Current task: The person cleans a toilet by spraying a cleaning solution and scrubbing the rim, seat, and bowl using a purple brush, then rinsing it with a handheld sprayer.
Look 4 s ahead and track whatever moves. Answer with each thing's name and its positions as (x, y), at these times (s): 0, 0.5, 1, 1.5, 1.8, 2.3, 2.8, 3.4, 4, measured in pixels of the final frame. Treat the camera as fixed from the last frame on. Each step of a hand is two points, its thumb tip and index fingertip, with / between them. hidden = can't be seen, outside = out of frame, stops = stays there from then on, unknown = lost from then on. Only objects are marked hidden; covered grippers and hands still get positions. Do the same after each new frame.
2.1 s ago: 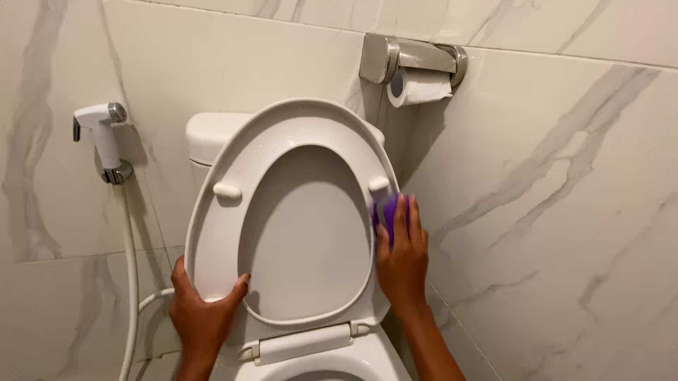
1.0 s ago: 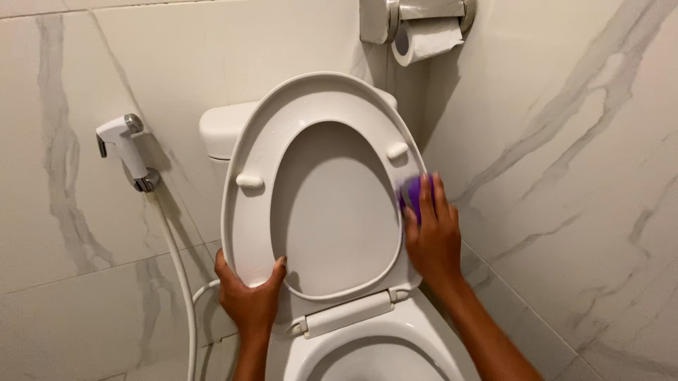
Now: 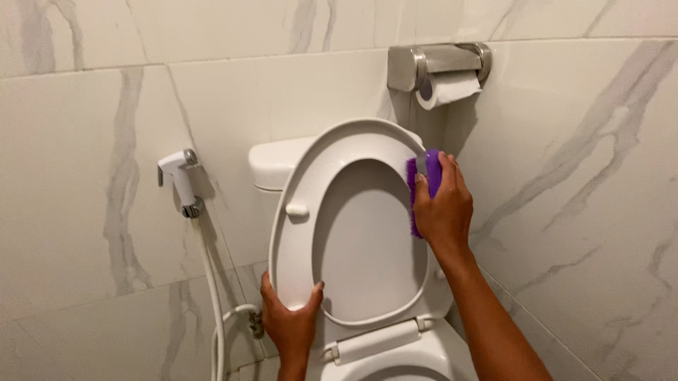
purple scrub brush: (425, 185) (407, 167) (411, 166) (364, 146) (347, 148) (332, 152) (317, 164) (297, 197) (344, 149)
right hand: (417, 178)/(437, 152) (403, 174)/(419, 144) (405, 175)/(422, 143) (357, 163)/(362, 126) (342, 167)/(342, 133) (335, 173)/(335, 130) (314, 190)/(295, 160) (301, 211)/(281, 187) (344, 169)/(351, 127)

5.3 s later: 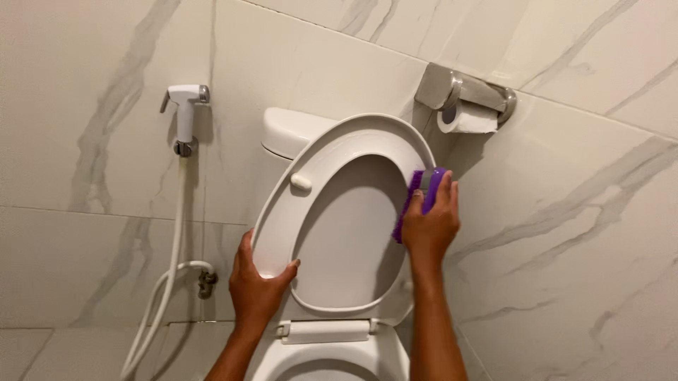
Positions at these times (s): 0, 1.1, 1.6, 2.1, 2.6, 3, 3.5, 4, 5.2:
purple scrub brush: (421, 199) (401, 135) (331, 170) (296, 209) (270, 255) (272, 255) (290, 312) (348, 343) outside
left hand: (295, 264)/(251, 230) (298, 260)/(254, 226) (297, 263)/(253, 229) (231, 256)/(255, 227) (224, 250)/(259, 224) (221, 249)/(265, 224) (233, 249)/(266, 227) (265, 263)/(255, 236) outside
right hand: (416, 194)/(447, 172) (386, 159)/(400, 123) (329, 191)/(325, 161) (291, 230)/(287, 202) (267, 266)/(265, 238) (262, 265)/(276, 237) (285, 330)/(291, 308) (328, 352)/(344, 326) outside

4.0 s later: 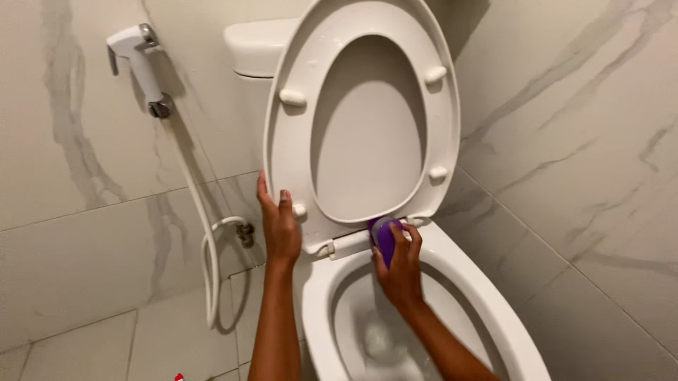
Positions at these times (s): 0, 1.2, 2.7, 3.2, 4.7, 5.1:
purple scrub brush: (385, 238) (277, 333) hidden hidden (300, 327) (300, 327)
white handheld bidet sprayer with hose: (139, 58) hidden (130, 41) (140, 13) hidden hidden
left hand: (282, 192)/(262, 171) (195, 375)/(180, 351) (194, 152)/(188, 149) (202, 157)/(206, 150) (493, 230)/(536, 336) unknown
right hand: (369, 252)/(376, 225) (282, 351)/(284, 329) (128, 54)/(151, 65) (122, 32)/(161, 44) outside unknown

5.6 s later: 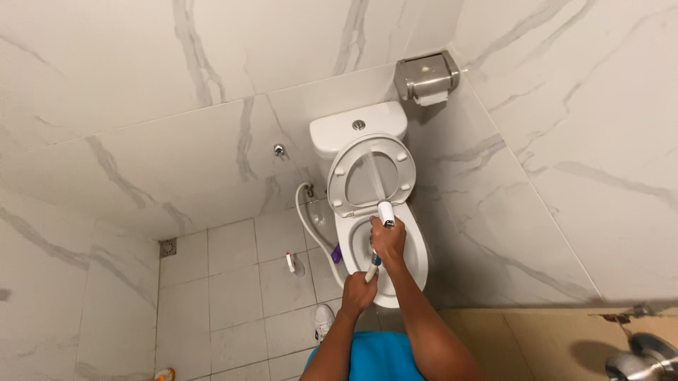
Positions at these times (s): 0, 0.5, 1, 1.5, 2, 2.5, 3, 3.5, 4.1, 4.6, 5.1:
white handheld bidet sprayer with hose: (385, 222) (408, 223) (416, 234) (417, 240) (380, 218) (362, 207) (353, 213) (351, 221) (354, 232) (385, 247) (408, 252)
left hand: (375, 271)/(373, 290) (385, 273)/(379, 291) (386, 285)/(377, 300) (383, 289)/(375, 304) (364, 273)/(363, 289) (351, 263)/(351, 278) (341, 268)/(339, 283) (339, 280)/(333, 290) (343, 290)/(334, 304) (360, 301)/(349, 309) (369, 302)/(364, 309)
right hand: (373, 220)/(371, 229) (396, 218)/(396, 226) (404, 231)/(403, 238) (404, 237)/(405, 240) (370, 218)/(369, 225) (349, 209)/(348, 215) (340, 215)/(341, 220) (338, 224)/(339, 227) (342, 236)/(344, 239) (374, 248)/(377, 250) (397, 252)/(400, 256)

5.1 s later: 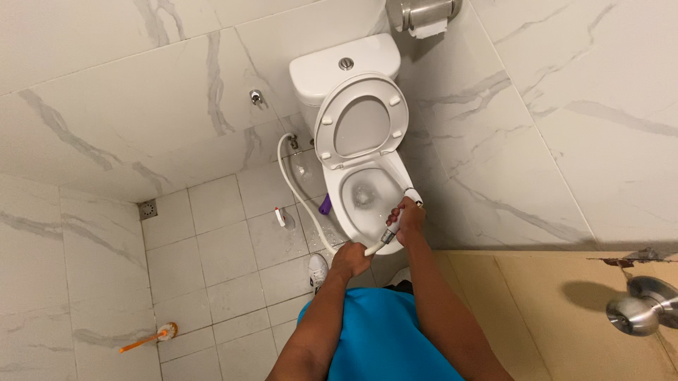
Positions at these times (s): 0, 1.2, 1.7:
white handheld bidet sprayer with hose: (408, 204) (410, 200) (367, 182)
left hand: (370, 255)/(364, 262) (370, 244)/(368, 249) (344, 208)/(338, 208)
right hand: (397, 205)/(400, 208) (410, 188)/(409, 196) (368, 176)/(362, 177)

